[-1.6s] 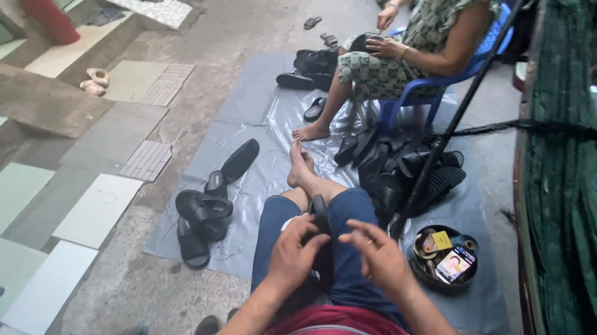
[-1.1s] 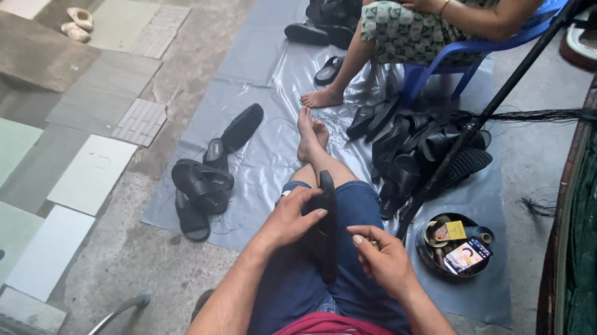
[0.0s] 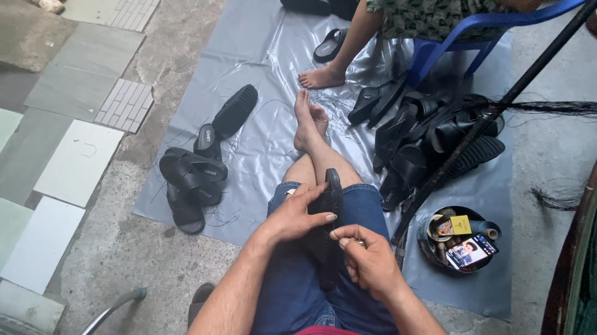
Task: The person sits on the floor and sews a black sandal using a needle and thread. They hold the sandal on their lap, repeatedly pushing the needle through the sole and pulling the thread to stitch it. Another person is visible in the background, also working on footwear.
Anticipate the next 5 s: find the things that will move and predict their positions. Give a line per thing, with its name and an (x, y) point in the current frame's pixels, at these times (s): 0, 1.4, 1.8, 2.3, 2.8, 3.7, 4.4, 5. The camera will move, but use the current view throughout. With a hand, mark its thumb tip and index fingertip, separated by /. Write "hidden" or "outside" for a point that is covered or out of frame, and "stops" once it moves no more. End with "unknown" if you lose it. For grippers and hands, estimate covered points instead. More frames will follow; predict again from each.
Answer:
stitching awl with brass-collared handle: (358, 243) (371, 244) (374, 245) (407, 254) (380, 235) hidden (423, 245) (393, 225)
left hand: (333, 215)/(328, 184) (335, 217)/(329, 175) (331, 214)/(329, 175) (334, 198)/(328, 176) (331, 195)/(327, 183) (320, 195)/(324, 187) (298, 196)/(305, 191) (329, 213)/(323, 173)
right hand: (344, 240)/(334, 238) (356, 240)/(350, 239) (359, 242)/(351, 241) (408, 217)/(401, 208) (377, 235)/(379, 209) (355, 217)/(355, 195) (412, 239)/(420, 227) (378, 217)/(373, 206)

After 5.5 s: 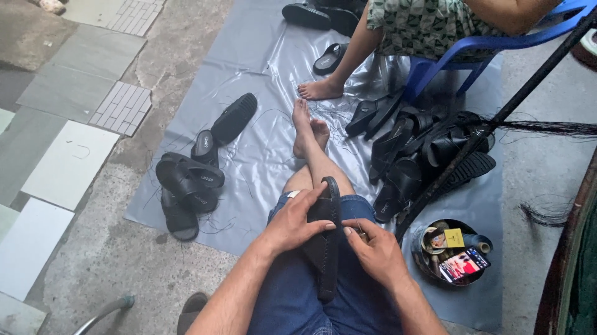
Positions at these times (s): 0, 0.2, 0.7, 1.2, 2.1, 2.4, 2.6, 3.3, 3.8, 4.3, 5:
black slide sandal: (325, 240) (323, 240) (357, 230) (337, 237) (341, 238) (338, 207) (349, 216) (468, 316) outside outside (336, 310)
stitching awl with brass-collared handle: (361, 233) (361, 235) (370, 251) (381, 270) (379, 279) (360, 285) (392, 282) hidden hidden hidden (425, 302)
left hand: (333, 225)/(327, 182) (330, 226)/(325, 190) (349, 259)/(354, 247) (322, 278)/(341, 275) (334, 285)/(334, 272) (303, 250)/(305, 231) (302, 242)/(311, 232) outside/(361, 287) (249, 324)/(255, 297) (275, 330)/(268, 307) (281, 308)/(291, 291)
right hand: (349, 232)/(342, 226) (348, 233)/(344, 230) (404, 218)/(382, 214) (355, 269)/(362, 237) (359, 276)/(365, 252) (340, 278)/(353, 250) (410, 250)/(402, 229) outside outside/(463, 316) outside (408, 297)/(415, 249)

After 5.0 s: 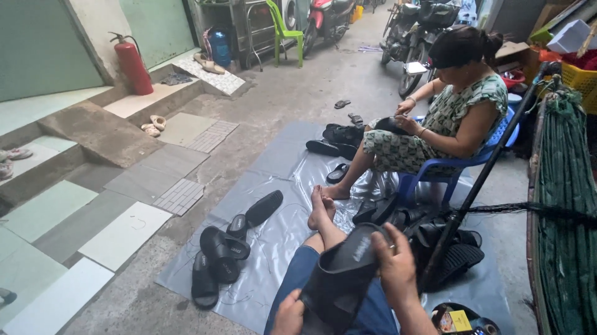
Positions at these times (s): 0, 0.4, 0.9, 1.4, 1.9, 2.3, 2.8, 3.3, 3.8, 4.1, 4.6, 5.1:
black slide sandal: (343, 277) (335, 270) (333, 281) (388, 244) (426, 228) (414, 232) (412, 230) (425, 228) (423, 233) (420, 238) (412, 236) (401, 236)
stitching awl with brass-collared handle: (393, 250) (362, 294) (369, 301) (425, 285) (463, 283) (449, 286) (444, 287) (458, 284) (459, 286) (460, 287) (450, 287) (430, 295)
left hand: (304, 299)/(311, 295) (322, 292)/(325, 292) (308, 306)/(311, 318) (345, 283)/(346, 285) (383, 274)/(380, 271) (380, 269)/(380, 264) (375, 264)/(376, 267) (382, 281)/(380, 293) (414, 317)/(409, 310) outside (378, 278)/(382, 272) (371, 276)/(379, 273)
right hand: (379, 236)/(385, 226) (339, 290)/(357, 268) (354, 296)/(357, 274) (405, 275)/(422, 252) (444, 267)/(469, 242) (427, 273)/(454, 246) (423, 273)/(451, 244) (435, 272)/(465, 244) (440, 273)/(462, 245) (444, 272)/(457, 245) (435, 274)/(447, 245) (412, 283)/(436, 254)

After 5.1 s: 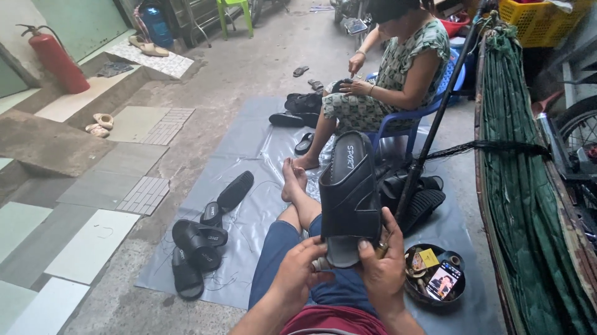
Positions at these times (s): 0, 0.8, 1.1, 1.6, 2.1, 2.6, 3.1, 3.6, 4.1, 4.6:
black slide sandal: (350, 198) (341, 198) (341, 199) (325, 196) (331, 192) (332, 232) (317, 249) (303, 237) stops
stitching awl with brass-collared handle: (382, 249) (357, 263) (358, 263) (345, 263) (365, 237) (373, 225) (351, 236) (335, 243) (369, 220) (353, 216)
left hand: (325, 242)/(334, 238) (309, 233)/(316, 239) (311, 236)/(319, 236) (299, 229)/(315, 227) (313, 250)/(319, 223) (314, 278)/(318, 251) (316, 253)/(308, 249) (299, 214)/(299, 204) (274, 188)/(279, 190) (185, 219)/(175, 217)
right hand: (363, 241)/(384, 210) (336, 256)/(368, 225) (336, 255)/(369, 225) (327, 256)/(356, 224) (349, 228)/(363, 202) (356, 223)/(358, 204) (333, 234)/(325, 234) (318, 244)/(315, 234) (356, 223)/(353, 226) (392, 214)/(395, 212)

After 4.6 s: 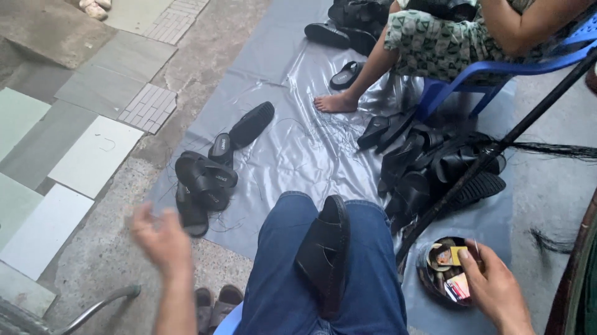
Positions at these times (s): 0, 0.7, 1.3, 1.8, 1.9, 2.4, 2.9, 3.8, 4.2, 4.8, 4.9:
black slide sandal: (325, 254) (332, 248) (337, 243) (338, 247) (339, 247) (341, 246) (342, 246) (339, 241) (337, 236) (340, 240) (339, 241)
stitching awl with brass-collared handle: (408, 252) (378, 239) (371, 233) (374, 235) (375, 234) (376, 234) (374, 233) (370, 239) (366, 239) (369, 243) (370, 244)
left hand: (171, 209)/(158, 202) (341, 243)/(340, 207) (348, 243)/(351, 205) (349, 243)/(353, 207) (349, 244)/(353, 207) (353, 244)/(357, 206) (354, 244)/(359, 206) (336, 231)/(338, 207) (328, 226)/(331, 231) (337, 222)/(342, 211) (334, 226)/(347, 218)
right hand: (462, 252)/(463, 242) (380, 252)/(366, 234) (377, 242)/(358, 225) (380, 242)/(364, 230) (380, 242)/(364, 229) (381, 242)/(363, 228) (375, 240)/(362, 228) (359, 241)/(361, 233) (359, 242)/(359, 229) stops

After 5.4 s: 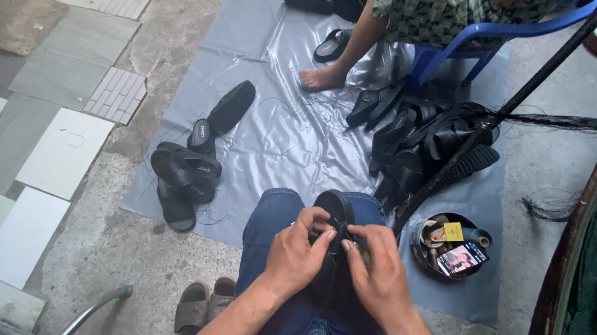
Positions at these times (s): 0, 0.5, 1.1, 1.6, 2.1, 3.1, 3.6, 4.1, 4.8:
black slide sandal: (329, 251) (329, 252) (322, 256) (325, 261) (320, 258) stops
stitching awl with brass-collared handle: (360, 244) (364, 250) (397, 265) (383, 276) (371, 255) (370, 245) (369, 241) (375, 243) hidden
thin black thread: (336, 224) (336, 225) (362, 242) (346, 249) (336, 243) hidden hidden hidden hidden
left hand: (330, 235)/(326, 220) (326, 233)/(328, 217) (311, 237)/(325, 206) (334, 248)/(339, 243) (325, 240)/(328, 238) (302, 243)/(310, 226) (245, 182)/(258, 190) (305, 240)/(330, 229) (186, 204)/(175, 211)
right hand: (349, 246)/(349, 231) (347, 246)/(349, 232) (404, 270)/(384, 235) (360, 287)/(350, 239) (345, 253)/(344, 254) (371, 246)/(369, 222) (350, 237)/(349, 235) (354, 242)/(347, 239) (395, 276)/(389, 254)

